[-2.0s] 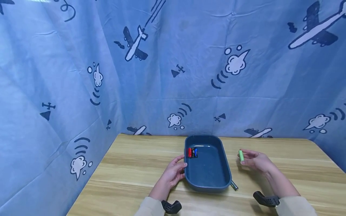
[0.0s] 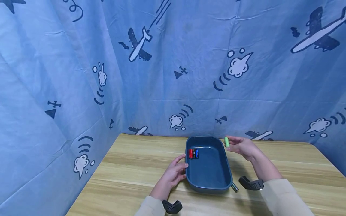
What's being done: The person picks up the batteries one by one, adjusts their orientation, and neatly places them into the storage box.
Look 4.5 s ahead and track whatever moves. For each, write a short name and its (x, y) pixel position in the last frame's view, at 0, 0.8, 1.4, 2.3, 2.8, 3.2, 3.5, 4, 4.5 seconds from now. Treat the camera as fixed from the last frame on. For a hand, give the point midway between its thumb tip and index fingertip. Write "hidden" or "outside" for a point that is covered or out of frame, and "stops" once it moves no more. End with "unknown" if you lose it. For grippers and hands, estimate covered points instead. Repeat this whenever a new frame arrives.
light green battery: (227, 142) (221, 141) (217, 140) (209, 139) (205, 140) (204, 142) (202, 144) (201, 145) (201, 148)
right hand: (231, 142) (225, 141) (222, 140) (214, 140) (211, 141) (209, 143) (207, 145) (206, 146) (206, 149)

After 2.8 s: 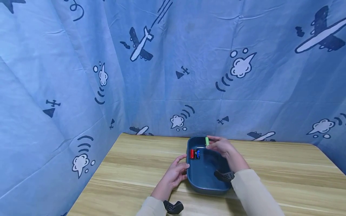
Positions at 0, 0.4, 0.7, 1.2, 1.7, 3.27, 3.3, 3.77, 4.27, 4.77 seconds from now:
light green battery: (207, 141) (206, 143) (204, 145) (203, 146) (202, 149) (202, 154) stops
dark green and silver battery: (237, 189) (237, 189) (237, 189) (237, 189) (237, 189) (237, 189) (237, 189) (237, 189) (237, 189) (236, 180)
right hand: (213, 141) (211, 144) (209, 145) (208, 147) (208, 150) (213, 139) (215, 137) (240, 172) (240, 187) (240, 180)

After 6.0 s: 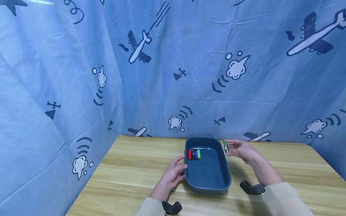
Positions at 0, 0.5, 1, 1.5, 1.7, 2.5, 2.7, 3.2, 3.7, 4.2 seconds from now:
dark green and silver battery: (226, 146) (221, 143) (215, 142) (211, 141) (210, 141) (204, 141) (204, 144) (203, 148) (202, 154) hidden
right hand: (231, 147) (225, 144) (220, 142) (216, 142) (215, 142) (210, 143) (209, 146) (208, 150) (208, 154) unknown

